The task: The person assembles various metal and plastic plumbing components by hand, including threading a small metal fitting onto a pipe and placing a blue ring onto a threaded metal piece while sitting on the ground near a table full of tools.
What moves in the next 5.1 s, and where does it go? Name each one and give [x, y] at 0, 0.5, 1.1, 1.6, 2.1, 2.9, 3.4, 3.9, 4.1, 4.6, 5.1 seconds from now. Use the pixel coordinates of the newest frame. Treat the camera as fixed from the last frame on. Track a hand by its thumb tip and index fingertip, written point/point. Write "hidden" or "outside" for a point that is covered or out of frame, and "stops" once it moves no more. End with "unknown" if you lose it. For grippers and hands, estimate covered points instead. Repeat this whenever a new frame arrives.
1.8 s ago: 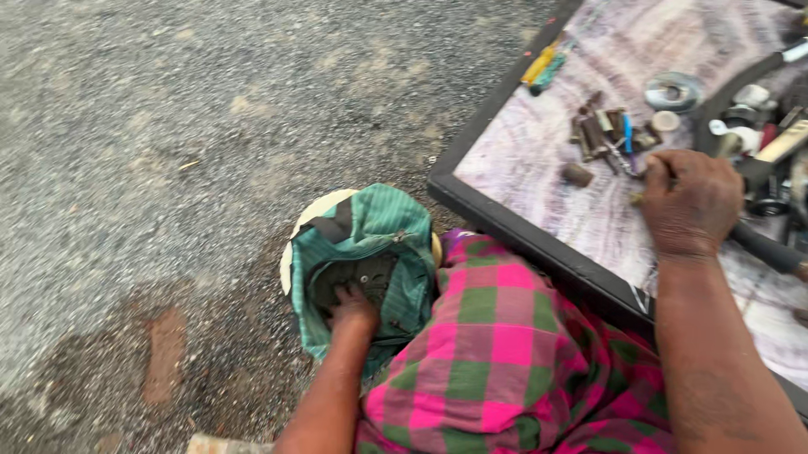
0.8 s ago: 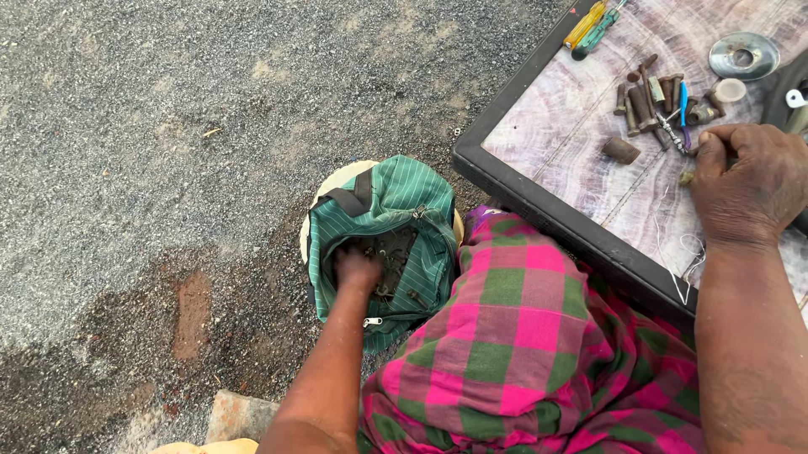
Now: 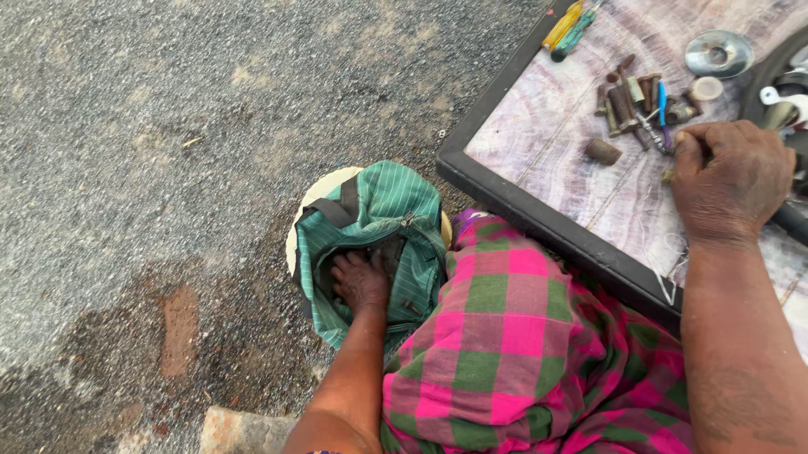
pale yellow screwdriver: [667, 177] [667, 177] [667, 177] [667, 177] [667, 177] [721, 235] [566, 145] [528, 106] stops
handful of small metal bits and pins: hidden hidden hidden hidden [354, 293] [333, 298] [350, 290] [419, 221] [545, 142] [621, 133] [652, 155]
green striped bag: [370, 252] [370, 252] [370, 252] [363, 265] [365, 270] [367, 262] stops
left hand: [380, 253]/[356, 261] [367, 259]/[356, 264] [377, 257]/[363, 264] [379, 271]/[358, 270] [376, 285]/[364, 292] [358, 283]/[349, 287] [376, 299]/[375, 293] [444, 170]/[456, 179] [545, 94]/[562, 105] [618, 91]/[636, 85] [683, 104]/[677, 99]
right hand: [694, 158]/[691, 158] [679, 148]/[681, 150] [671, 143]/[680, 147] [683, 139]/[691, 134] [677, 268]/[692, 246] [732, 242]/[741, 218] [582, 149]/[576, 127] [590, 162]/[589, 129] [629, 167]/[634, 133] [616, 166]/[622, 141] [702, 109]/[681, 110]

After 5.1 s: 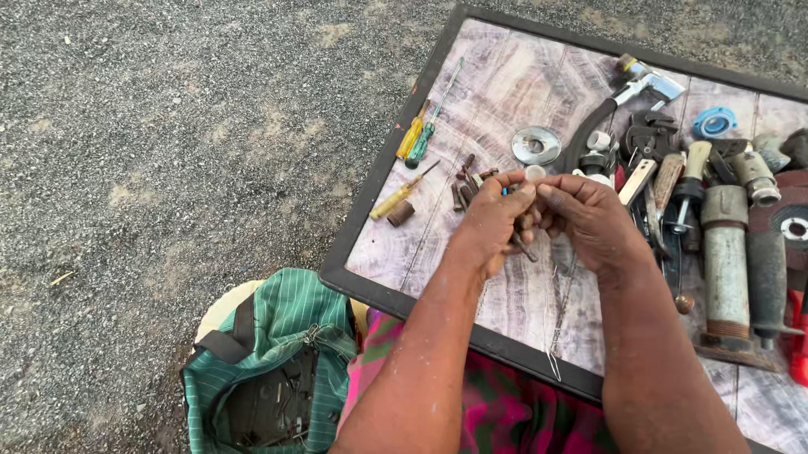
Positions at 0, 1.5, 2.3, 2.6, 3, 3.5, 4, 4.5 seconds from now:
short rusty pipe coupling: [400, 213] [400, 213] [400, 213] [511, 318] [482, 232] [477, 232] [471, 232] [465, 233]
handful of small metal bits and pins: [519, 232] [521, 238] [481, 211] [467, 198] [471, 204] [502, 235] [474, 213] [456, 196]
left hand: [531, 188]/[529, 179] [540, 197]/[539, 201] [477, 180]/[472, 168] [457, 170]/[450, 160] [459, 153]/[455, 151] [514, 191]/[524, 185] [486, 168]/[485, 189] [474, 200]/[463, 193]
right hand: [548, 191]/[532, 192] [575, 163]/[565, 171] [522, 235]/[530, 223] [516, 331]/[506, 307] [484, 238]/[498, 225] [534, 201]/[528, 178] [551, 188]/[555, 186] [525, 215]/[517, 199]

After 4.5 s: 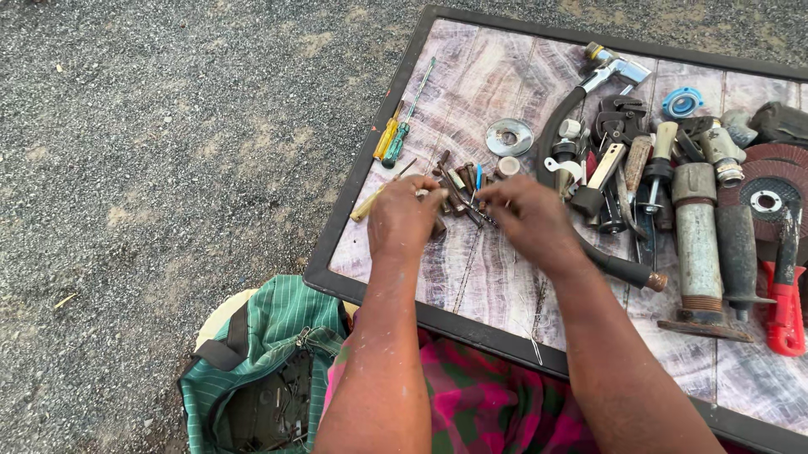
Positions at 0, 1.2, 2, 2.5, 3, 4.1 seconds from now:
handful of small metal bits and pins: [424, 193] [424, 213] hidden hidden hidden hidden
left hand: [441, 195]/[432, 189] [447, 233]/[429, 213] [440, 211]/[434, 204] [451, 198]/[445, 193] [478, 201]/[462, 209] [430, 158]/[432, 153]
right hand: [493, 206]/[483, 191] [483, 206]/[480, 194] [484, 206]/[481, 193] [484, 209]/[476, 183] [471, 211]/[481, 147] [480, 207]/[481, 163]

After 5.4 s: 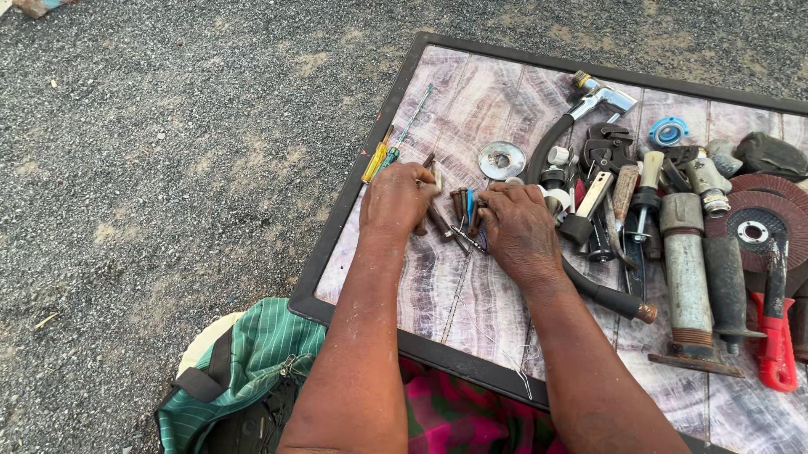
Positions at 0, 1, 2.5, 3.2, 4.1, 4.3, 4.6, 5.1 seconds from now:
left hand: [438, 192]/[430, 182] [445, 224]/[430, 211] [455, 190]/[452, 186] [464, 184]/[465, 178] [438, 222]/[448, 218] [428, 201]/[438, 201] [443, 202]/[439, 200] [435, 200]/[438, 193]

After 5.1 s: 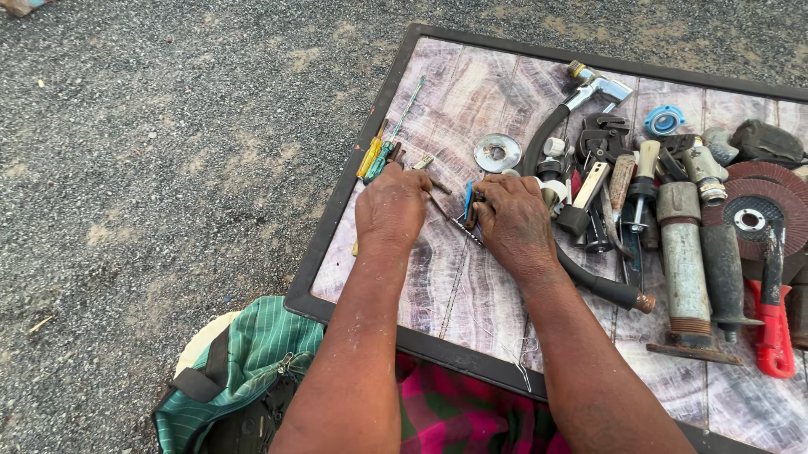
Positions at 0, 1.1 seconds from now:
left hand: [428, 195]/[431, 188] [427, 205]/[422, 206]

